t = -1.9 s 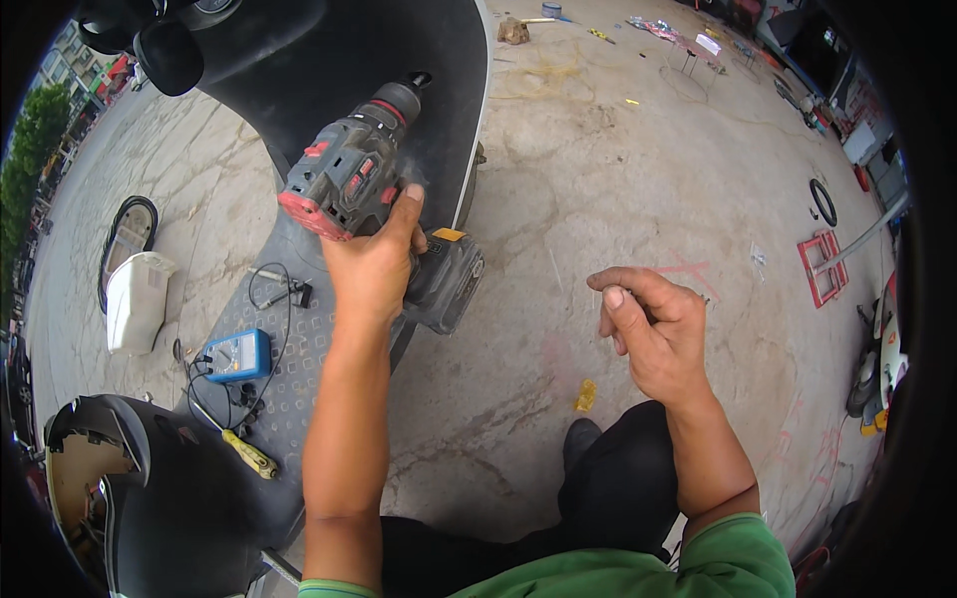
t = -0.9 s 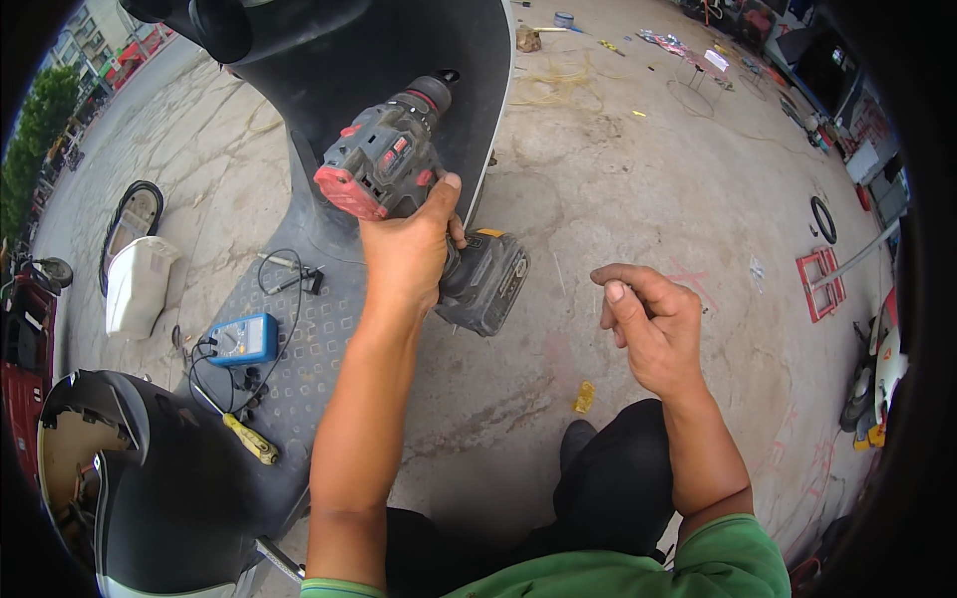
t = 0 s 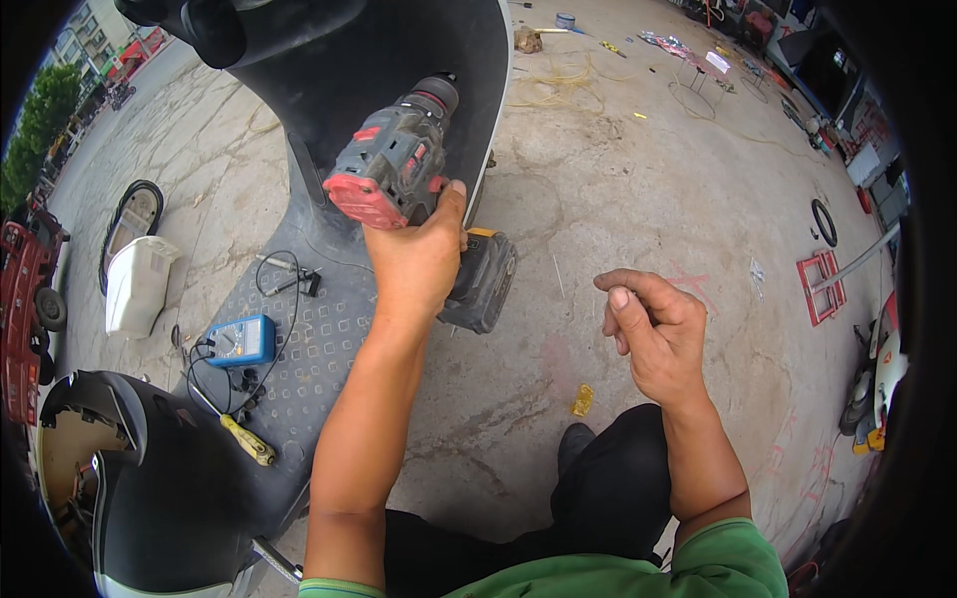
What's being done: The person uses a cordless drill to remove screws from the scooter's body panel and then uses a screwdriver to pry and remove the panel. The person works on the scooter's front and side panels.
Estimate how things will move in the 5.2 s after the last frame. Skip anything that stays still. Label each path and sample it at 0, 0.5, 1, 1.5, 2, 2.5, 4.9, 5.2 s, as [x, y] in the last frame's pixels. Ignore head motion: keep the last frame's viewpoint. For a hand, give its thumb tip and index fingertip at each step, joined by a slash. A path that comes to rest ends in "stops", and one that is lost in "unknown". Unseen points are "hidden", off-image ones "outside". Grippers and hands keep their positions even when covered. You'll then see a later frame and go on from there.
gray and red cordless drill: [405, 179] [405, 179] [405, 179] [394, 196] [372, 244] [373, 293] [427, 317] [417, 327]
left hand: [460, 186]/[444, 181] [458, 187]/[440, 180] [456, 189]/[434, 177] [448, 203]/[425, 189] [427, 252]/[410, 236] [420, 292]/[412, 292] [452, 325]/[442, 316] [448, 326]/[438, 327]
right hand: [616, 292]/[601, 284] [614, 290]/[599, 282] [619, 288]/[604, 281] [621, 285]/[606, 277] [605, 282]/[591, 276] [598, 288]/[582, 285] [576, 299]/[570, 294] [585, 307]/[577, 304]

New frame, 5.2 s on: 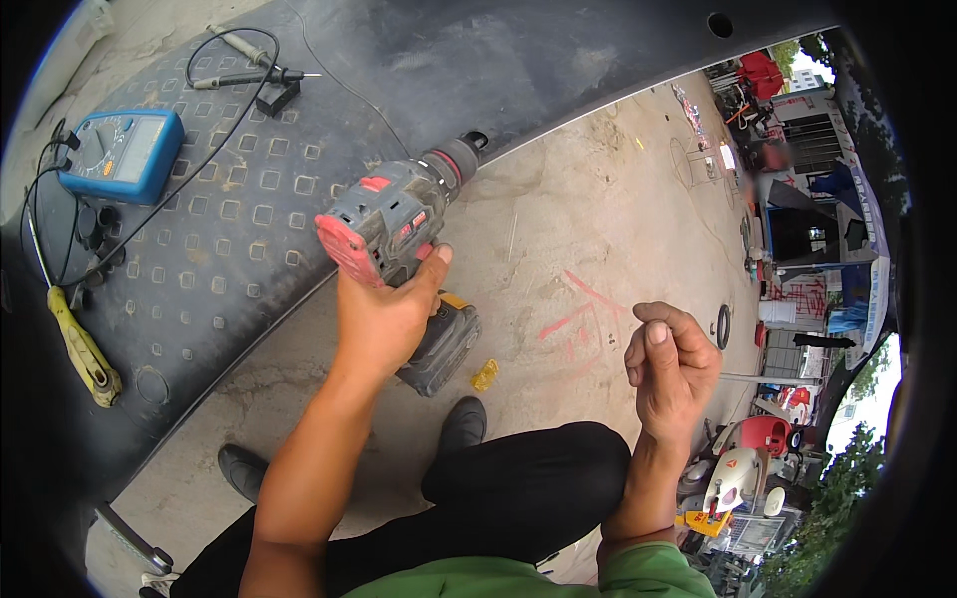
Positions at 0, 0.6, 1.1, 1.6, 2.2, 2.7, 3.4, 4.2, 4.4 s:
gray and red cordless drill: [398, 232] [393, 224] [387, 222] [388, 225] [385, 215] [386, 211] [385, 208] [369, 205] [369, 203]
left hand: [446, 251]/[428, 245] [436, 244]/[420, 235] [436, 245]/[417, 233] [427, 244]/[411, 237] [436, 238]/[416, 226] [436, 243]/[420, 235] [433, 238]/[413, 232] [421, 241]/[402, 237] [420, 236]/[399, 233]

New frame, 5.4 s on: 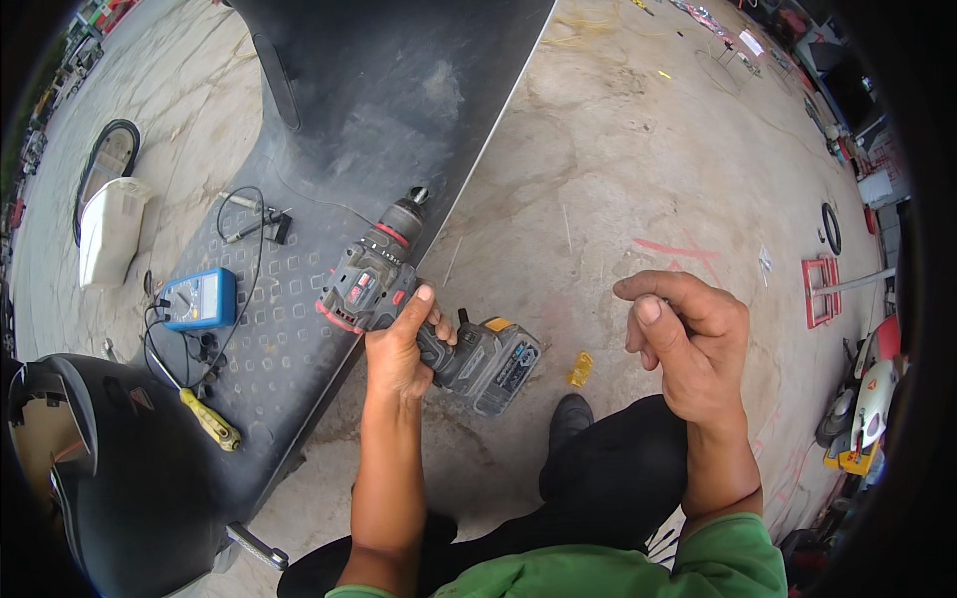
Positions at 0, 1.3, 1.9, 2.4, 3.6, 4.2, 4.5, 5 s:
right hand: [641, 300]/[622, 291] [630, 303]/[614, 294] [630, 301]/[612, 294] [640, 306]/[621, 299] [654, 306]/[635, 299] [648, 296]/[630, 290] [624, 314]/[610, 309] [608, 343]/[597, 329]

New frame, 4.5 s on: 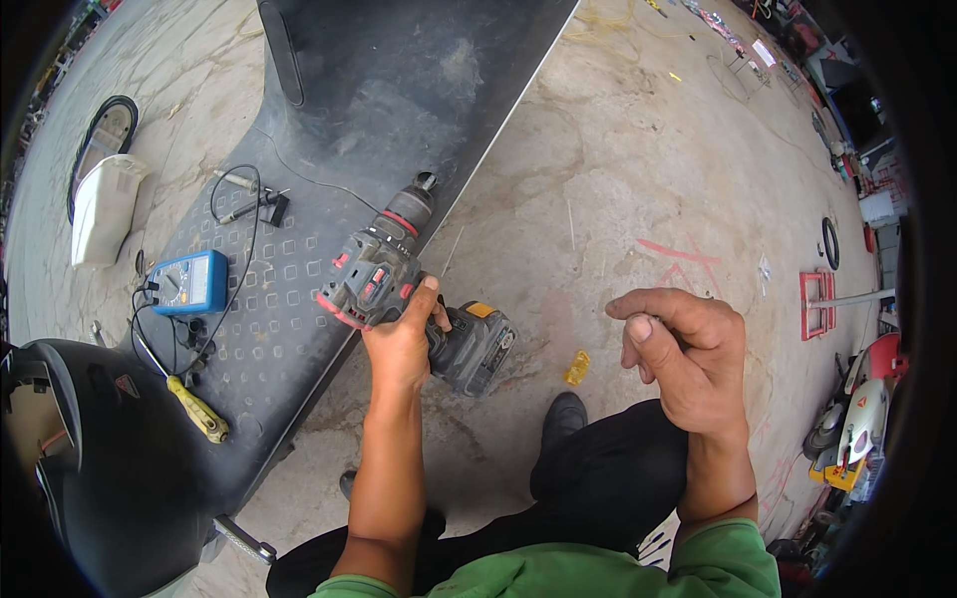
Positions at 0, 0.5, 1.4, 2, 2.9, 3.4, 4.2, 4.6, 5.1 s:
gray and red cordless drill: [380, 281] [379, 278] [349, 310] [363, 301] [461, 370] [436, 397] [435, 406] stops
yellow-handled screwdriver: [184, 395] [184, 395] [184, 395] [184, 395] [184, 395] [184, 395] [225, 524] [206, 551] [189, 577]
small black plastic cap: hidden hidden hidden hidden [195, 390] [195, 390] [195, 390] [195, 390] [389, 448]
left hand: [434, 281]/[425, 283] [431, 278]/[423, 280] [374, 300]/[379, 290] [420, 291]/[409, 289] [489, 373]/[479, 374] [446, 420]/[422, 423] [255, 543]/[221, 520] [229, 573]/[204, 554] unknown
right hand: [637, 320]/[621, 312] [618, 348]/[607, 333] [703, 319]/[707, 316] [615, 291]/[612, 284] [538, 326]/[530, 325] [525, 323]/[523, 328] [447, 308]/[447, 306] [343, 434]/[326, 411] [415, 437]/[401, 429]

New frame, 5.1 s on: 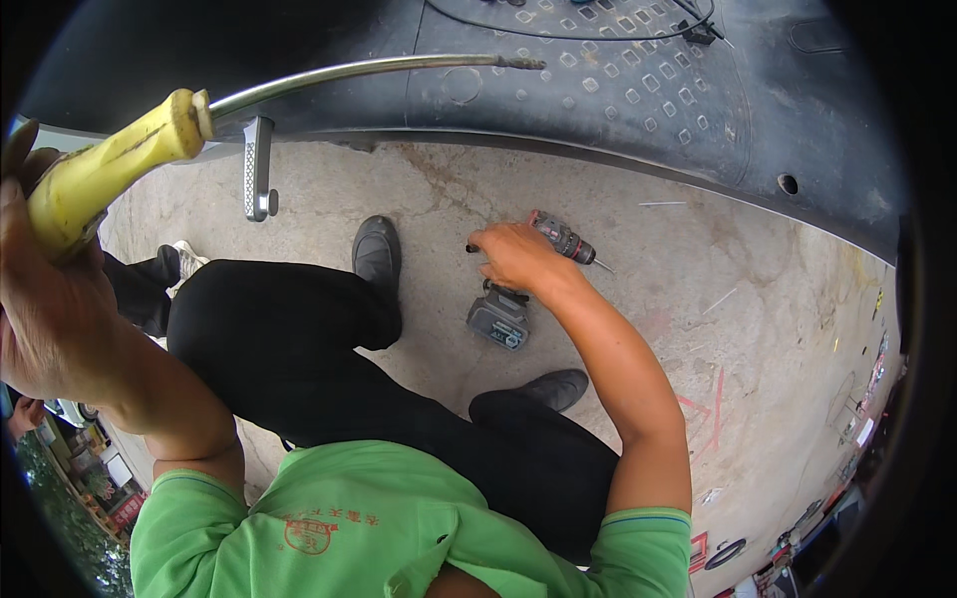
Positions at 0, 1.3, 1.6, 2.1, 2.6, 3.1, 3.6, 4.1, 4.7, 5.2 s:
yellow-handled screwdriver: [157, 138] [71, 157] [94, 151] [142, 171] [293, 219] [287, 164] [662, 185] [866, 146] hidden hidden
bunch of small black plastic caps: outside outside outside outside [680, 195] [709, 332] [691, 453] [687, 457] stops
right hand: [488, 265]/[484, 246] outside outside outside outside [690, 323]/[695, 319] [680, 438]/[687, 452] unknown

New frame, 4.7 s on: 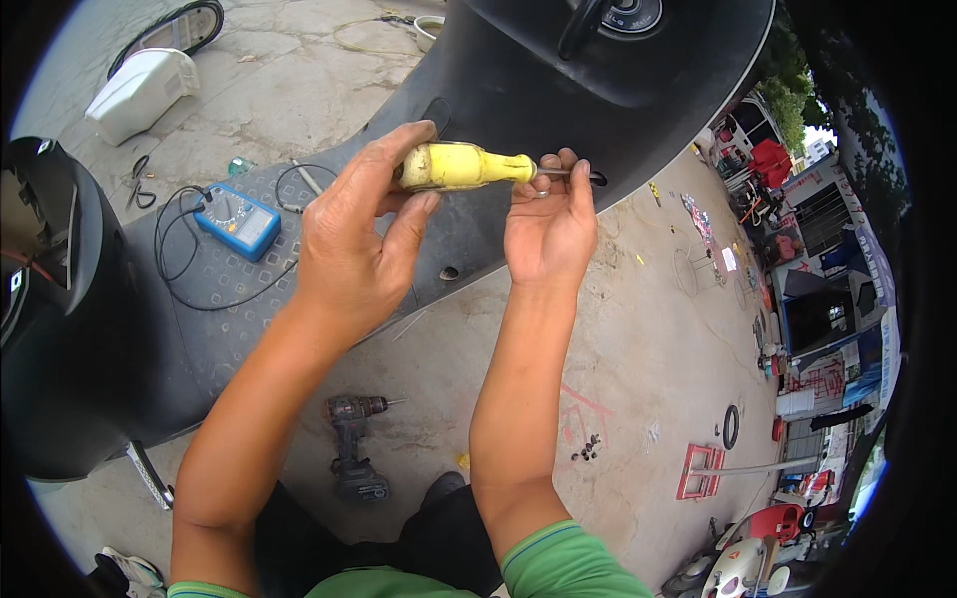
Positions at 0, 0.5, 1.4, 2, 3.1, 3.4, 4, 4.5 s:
yellow-handled screwdriver: [490, 166] [474, 185] [472, 205] [475, 203] [477, 206] [471, 195] [474, 192] [480, 199]
left hand: [418, 197]/[419, 130] [388, 218]/[404, 156] [395, 260]/[396, 202] [401, 230]/[447, 190] [408, 254]/[425, 195] [401, 222]/[443, 178] [414, 224]/[443, 179] [454, 239]/[428, 198]
right hand: [589, 163]/[562, 154] [573, 162]/[541, 157] [575, 165]/[540, 160] [584, 172]/[554, 162] [580, 163]/[549, 160] [581, 162]/[550, 155] [589, 165]/[551, 160] [587, 166]/[550, 165]

